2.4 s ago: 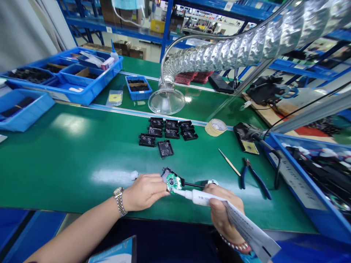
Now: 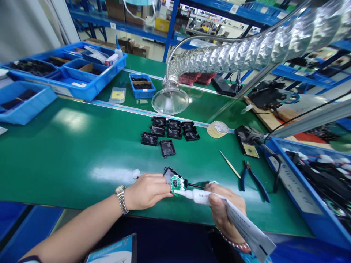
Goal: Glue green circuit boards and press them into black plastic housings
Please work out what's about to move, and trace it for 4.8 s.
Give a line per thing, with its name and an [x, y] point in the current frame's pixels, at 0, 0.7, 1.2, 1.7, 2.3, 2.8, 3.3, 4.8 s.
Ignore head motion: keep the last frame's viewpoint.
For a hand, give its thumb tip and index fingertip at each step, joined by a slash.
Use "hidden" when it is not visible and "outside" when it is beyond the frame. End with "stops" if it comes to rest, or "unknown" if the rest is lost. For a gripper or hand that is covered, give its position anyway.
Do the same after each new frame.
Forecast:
white glue tube: [232, 213] [229, 218] [237, 181] [238, 183] [209, 197] [150, 217] [147, 212] [151, 217]
white glue nozzle cap: [185, 194] [185, 194] [210, 181] [215, 183] [175, 173] [157, 185] [158, 208] [164, 218]
wooden-handled pick tool: [230, 165] [230, 165] [230, 165] [230, 165] [230, 165] [233, 158] [312, 243] [240, 248]
green circuit board and cable assembly: [177, 183] [176, 184] [171, 174] [168, 180] stops
left hand: [171, 192]/[164, 197] [171, 192]/[164, 196] [165, 178]/[160, 184] [150, 177]/[161, 165] [199, 193]/[197, 177] [162, 209]/[160, 207] [153, 211]/[155, 217] [153, 215]/[158, 220]
right hand: [210, 192]/[210, 208] [209, 198]/[205, 205] [224, 166]/[221, 193] [223, 169]/[224, 200] [210, 192]/[181, 206] [232, 158]/[239, 165] [269, 234]/[266, 215] [214, 232]/[211, 235]

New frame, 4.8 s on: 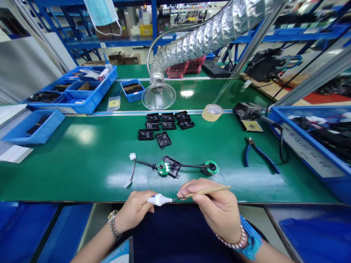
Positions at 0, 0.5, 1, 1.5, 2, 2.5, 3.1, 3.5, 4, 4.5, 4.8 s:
white glue tube: [152, 199] [153, 199] [153, 199] [150, 194] [142, 196] [147, 196] [167, 208] [169, 198] [170, 222] [169, 215] [169, 219]
white glue nozzle cap: [165, 199] [166, 199] [166, 196] [161, 189] [145, 174] [152, 176] [180, 184] [182, 184] [183, 190] [181, 186] [181, 186]
wooden-handled pick tool: [202, 193] [201, 207] [214, 233] [220, 177] [236, 140] [223, 136] stops
left hand: [154, 198]/[160, 202] [154, 198]/[160, 202] [155, 197]/[159, 202] [155, 195]/[157, 202] [145, 184]/[149, 182] [155, 186]/[156, 191] [176, 201]/[176, 210] [174, 197]/[172, 203] [180, 215]/[181, 215] [179, 204]/[178, 210] [179, 206]/[180, 204]
right hand: [192, 192]/[187, 193] [186, 205]/[182, 200] [190, 221]/[186, 210] [219, 177]/[215, 173] [238, 141]/[229, 138] [211, 142]/[210, 143] [173, 191]/[181, 199] [173, 192]/[179, 199] [175, 200]/[178, 202] [178, 199]/[178, 182] [183, 203]/[175, 165]

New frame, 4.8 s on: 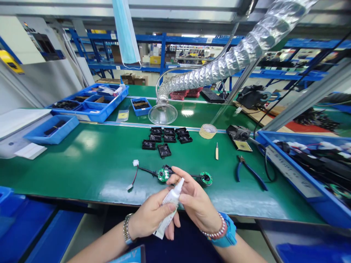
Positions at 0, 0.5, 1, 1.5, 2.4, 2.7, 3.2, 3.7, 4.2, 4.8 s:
white glue tube: [167, 212] [165, 206] [164, 207] [162, 208] [165, 209] [164, 211] [165, 207] [139, 183] [140, 182] [136, 177]
white glue nozzle cap: [179, 186] [177, 183] [180, 186] [178, 186] [179, 187] [180, 188] [182, 180] [184, 170] [186, 172] [183, 175]
left hand: [177, 203]/[177, 205] [174, 199]/[175, 205] [174, 203]/[172, 208] [173, 203]/[171, 211] [174, 205]/[172, 212] [172, 207]/[171, 209] [174, 210]/[172, 212] [146, 178]/[147, 173] [146, 184]/[145, 185] [142, 168]/[142, 163]
right hand: [180, 195]/[175, 168] [177, 189]/[174, 167] [175, 192]/[175, 173] [175, 191]/[175, 174] [178, 186]/[179, 187] [182, 187]/[178, 188] [183, 171]/[184, 184] [187, 162]/[188, 172] [187, 163]/[187, 173] [183, 165]/[189, 181]

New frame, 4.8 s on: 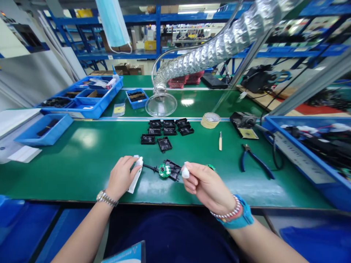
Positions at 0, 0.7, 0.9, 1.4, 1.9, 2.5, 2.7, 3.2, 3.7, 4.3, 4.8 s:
white glue nozzle cap: [185, 172] [173, 171] [160, 160] [143, 153] [147, 163] [155, 168] [158, 170] [156, 171] [151, 167] [147, 161] [144, 160]
wooden-handled pick tool: [220, 141] [220, 141] [224, 137] [182, 175] [173, 177] [182, 180] [182, 180] [182, 181] [184, 178] [183, 177] [177, 175]
left hand: [142, 165]/[142, 160] [178, 174]/[175, 167] [161, 158]/[160, 155] [141, 146]/[144, 148] [145, 158]/[146, 157] [157, 167]/[155, 166] [160, 168]/[159, 170] [158, 168]/[157, 171] [151, 164]/[150, 162] [145, 160]/[145, 155] [141, 158]/[143, 154]
right hand: [185, 161]/[192, 178] [204, 140]/[204, 143] [220, 134]/[222, 136] [193, 174]/[189, 180] [182, 181]/[176, 187] [184, 178]/[180, 186] [184, 179]/[181, 187] [184, 182]/[183, 188] [186, 178]/[186, 185] [187, 175]/[183, 183] [185, 179]/[181, 182]

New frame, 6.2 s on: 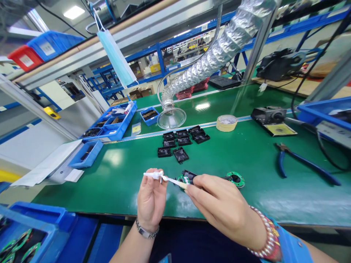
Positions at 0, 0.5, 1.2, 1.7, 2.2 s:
white glue nozzle cap: [152, 175] [141, 176] [152, 184] [161, 203] [162, 203]
wooden-handled pick tool: [183, 186] [182, 183] [202, 203] [190, 199] [187, 197]
left hand: [150, 173]/[151, 169] [141, 178]/[138, 173] [150, 182]/[152, 181] [161, 202]/[164, 202] [163, 203]/[165, 202]
right hand: [195, 191]/[187, 193] [195, 190]/[185, 190] [206, 204]/[203, 208] [192, 198]/[191, 201] [188, 196]/[187, 196]

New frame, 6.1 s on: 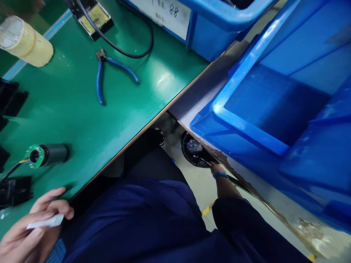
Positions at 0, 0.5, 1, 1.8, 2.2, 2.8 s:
white glue nozzle cap: hidden hidden [4, 252] outside outside outside
wooden-handled pick tool: hidden hidden [193, 160] hidden outside outside

